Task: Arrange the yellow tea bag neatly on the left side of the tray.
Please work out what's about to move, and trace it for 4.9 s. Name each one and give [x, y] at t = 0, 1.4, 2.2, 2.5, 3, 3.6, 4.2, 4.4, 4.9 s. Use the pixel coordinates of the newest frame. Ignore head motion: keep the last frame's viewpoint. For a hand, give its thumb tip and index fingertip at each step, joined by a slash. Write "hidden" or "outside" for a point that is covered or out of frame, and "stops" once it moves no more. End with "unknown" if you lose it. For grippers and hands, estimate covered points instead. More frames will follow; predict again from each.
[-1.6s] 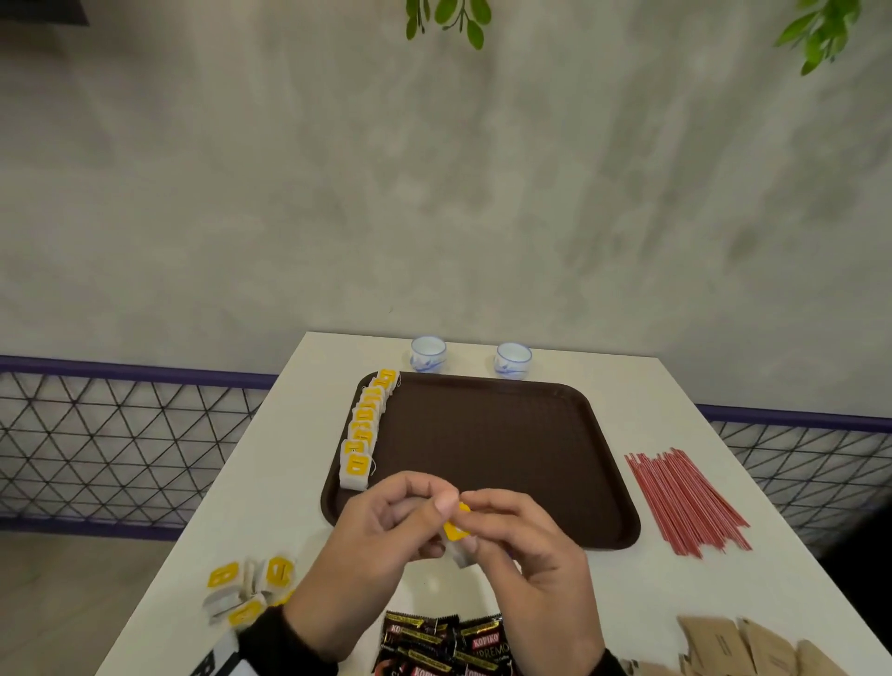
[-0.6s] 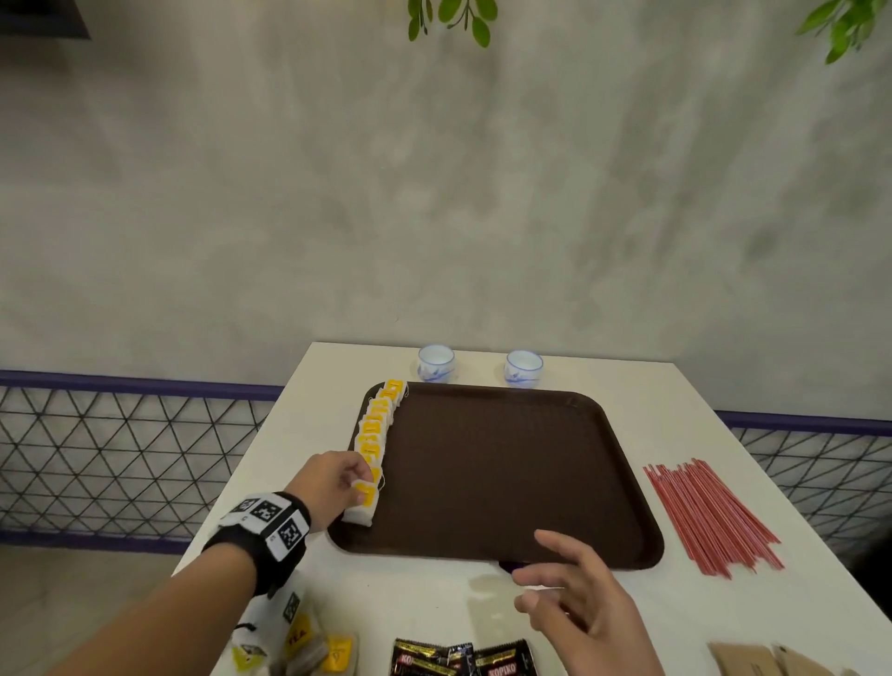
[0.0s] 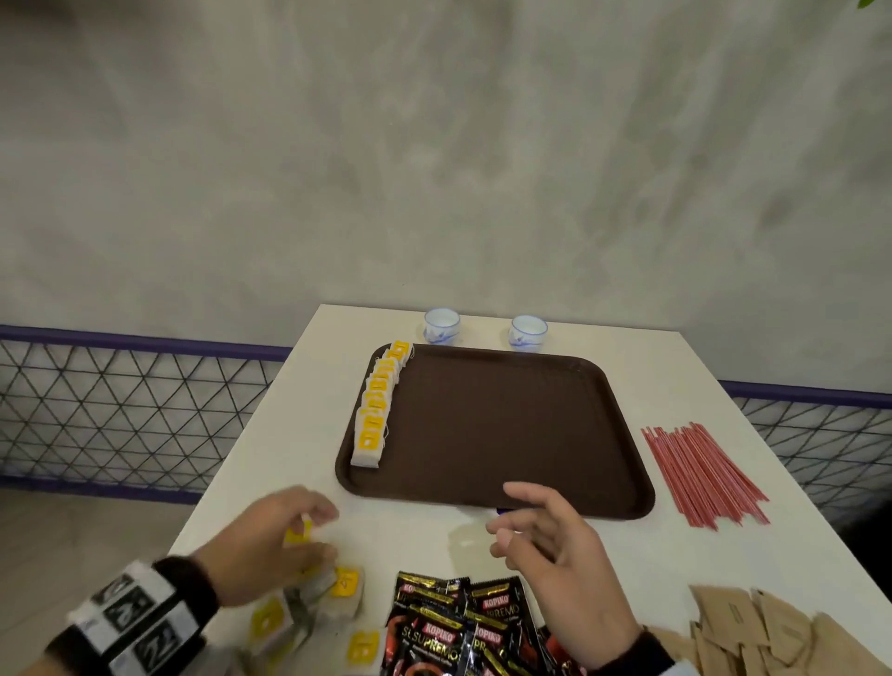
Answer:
yellow-tagged tea bag: hidden [470, 509] [475, 503] [490, 512] [452, 521] [369, 457] [366, 456] [367, 461] [373, 467]
yellow-tagged tea bag: hidden [494, 556] [494, 541] [492, 544] [508, 550] [518, 545] [517, 542] [513, 547] [523, 518]
left hand: [334, 556]/[339, 526] [492, 522]/[483, 485] [477, 530]/[500, 487] [486, 527]/[481, 473] [461, 506]/[462, 476] [368, 446]/[382, 437] [378, 468]/[389, 434] [369, 485]/[386, 442] [495, 497]/[496, 468]
right hand: [497, 531]/[498, 489] [469, 541]/[467, 504] [499, 517]/[472, 522] [489, 510]/[472, 509] [474, 535]/[469, 536] [500, 541]/[494, 544] [504, 534]/[496, 540] [500, 538]/[490, 544] [520, 526]/[524, 484]

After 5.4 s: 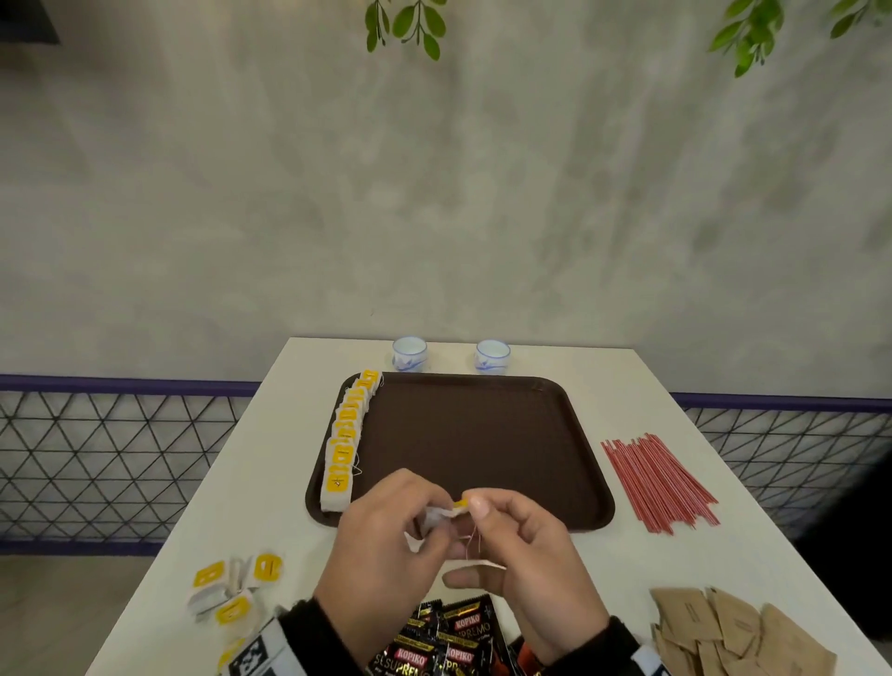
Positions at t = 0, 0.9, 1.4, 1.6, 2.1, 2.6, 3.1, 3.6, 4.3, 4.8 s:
yellow-tagged tea bag: [446, 517] [348, 475] [335, 492] stops
yellow-tagged tea bag: hidden hidden hidden hidden hidden hidden hidden hidden [364, 572] [425, 549]
yellow-tagged tea bag: hidden hidden hidden hidden hidden hidden hidden hidden [325, 591] [368, 534]
left hand: [451, 527]/[461, 524] [348, 486]/[339, 479] [321, 487]/[332, 481] [329, 498]/[336, 475] [342, 500]/[347, 481] [293, 664]/[310, 608] outside/[311, 607] [275, 662]/[302, 651] [366, 618]/[369, 584] [399, 549]/[389, 505]
right hand: [469, 505]/[457, 504] [470, 526]/[491, 468] [476, 538]/[491, 489] [475, 541]/[487, 493] [472, 543]/[480, 499] [432, 575]/[431, 527] [398, 638]/[393, 588] [388, 640]/[383, 594] [375, 549]/[335, 551] [427, 540]/[406, 526]

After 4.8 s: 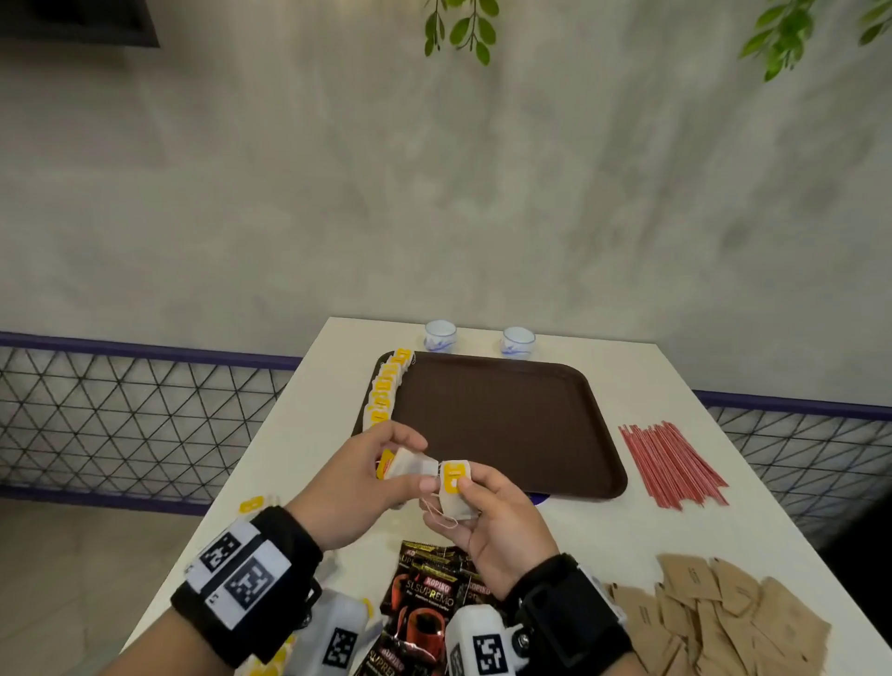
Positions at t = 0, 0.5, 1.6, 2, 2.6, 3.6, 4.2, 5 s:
yellow-tagged tea bag: [456, 488] [470, 467] [485, 413] [498, 413] [470, 409] [430, 359] [425, 356] [419, 359]
yellow-tagged tea bag: [411, 467] [425, 464] [464, 445] [466, 443] [462, 439] [424, 371] [420, 366] [416, 368]
left hand: [436, 480]/[429, 445] [438, 456]/[437, 442] [462, 420]/[473, 451] [469, 439]/[461, 441] [463, 426]/[447, 423] [431, 368]/[422, 364] [417, 360]/[406, 357] [466, 376]/[467, 366]
right hand: [458, 480]/[440, 469] [470, 477]/[474, 439] [479, 443]/[467, 436] [482, 447]/[474, 416] [477, 439]/[465, 395] [517, 426]/[534, 393] [553, 445]/[539, 418] [496, 444]/[492, 420]

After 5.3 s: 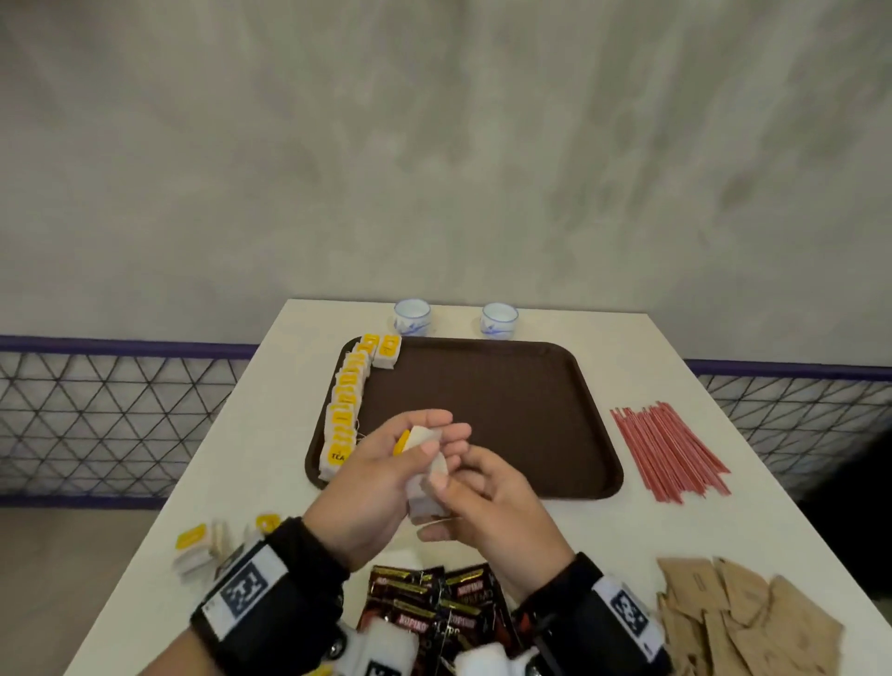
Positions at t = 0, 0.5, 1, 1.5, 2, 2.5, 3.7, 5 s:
yellow-tagged tea bag: [425, 498] [431, 485] [419, 464] [430, 444] [444, 412] [453, 412] [422, 425] [384, 358]
yellow-tagged tea bag: [417, 446] [393, 455] [371, 444] [352, 436] [384, 432] [394, 444] [419, 458] [381, 370]
left hand: [435, 441]/[451, 418] [403, 440]/[430, 418] [382, 458]/[396, 412] [370, 435]/[362, 423] [383, 428]/[391, 409] [391, 446]/[389, 424] [412, 445]/[408, 471] [381, 368]/[373, 359]
right hand: [430, 475]/[428, 455] [428, 480]/[423, 464] [436, 455]/[405, 462] [447, 440]/[447, 416] [422, 433]/[441, 412] [448, 401]/[441, 389] [429, 426]/[413, 417] [486, 434]/[484, 418]

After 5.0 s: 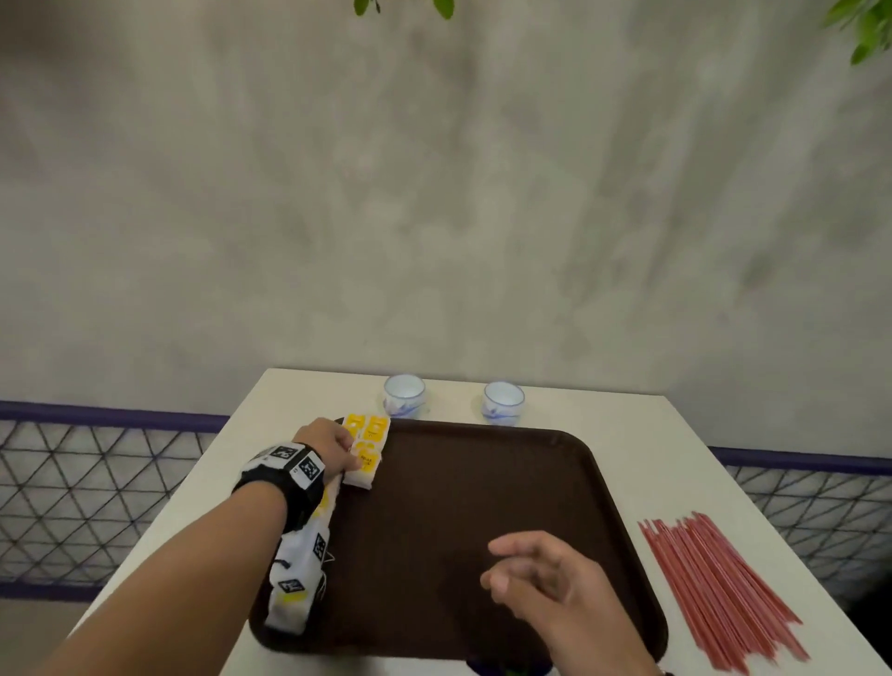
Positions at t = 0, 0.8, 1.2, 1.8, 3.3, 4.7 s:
yellow-tagged tea bag: [367, 453] [359, 461] [360, 459] [350, 476] stops
yellow-tagged tea bag: [361, 468] [356, 476] [356, 474] [347, 490] stops
bunch of yellow-tagged tea bags: hidden hidden hidden outside outside [359, 640]
left hand: [362, 464]/[354, 452] [367, 475]/[356, 436] [365, 467]/[359, 428] outside outside [328, 619]/[323, 595]
right hand: [489, 586]/[487, 561] [469, 607]/[465, 585] [469, 613]/[463, 593] [373, 661]/[368, 649] [316, 674]/[295, 663] [350, 644]/[336, 622]

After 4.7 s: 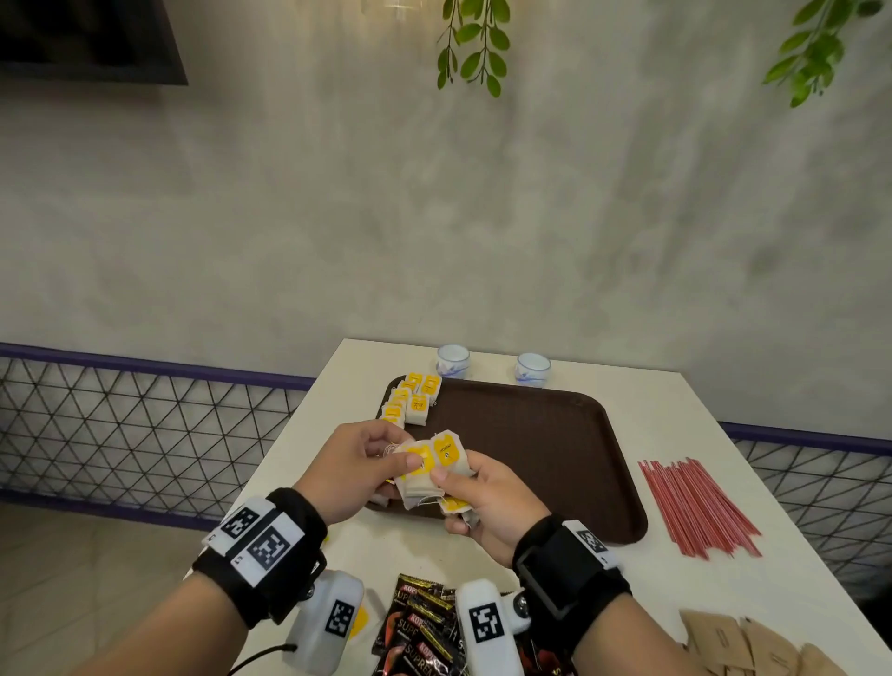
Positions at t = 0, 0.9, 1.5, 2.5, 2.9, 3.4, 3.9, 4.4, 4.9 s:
bunch of yellow-tagged tea bags: [435, 471] [460, 453] [471, 452] [509, 453] [510, 460] [495, 462] [501, 468] [490, 459] [494, 460]
yellow-tagged tea bag: [411, 461] [383, 450] [440, 437] [420, 429] stops
yellow-tagged tea bag: hidden hidden hidden [495, 454] [497, 461] [482, 464] [487, 470] [476, 461] [478, 460]
left hand: [417, 457]/[413, 447] [398, 429]/[395, 432] [450, 420]/[459, 425] [417, 425]/[428, 403] [409, 416]/[426, 395] [434, 408]/[416, 393] [439, 419]/[417, 385] [374, 421]/[376, 404] [397, 396]/[397, 375]
right hand: [431, 469]/[421, 463] [453, 453]/[447, 454] [459, 447]/[455, 447] [501, 448]/[498, 454] [499, 454]/[495, 453] [485, 457]/[481, 461] [490, 463]/[486, 464] [480, 455]/[475, 454] [483, 453]/[479, 448]

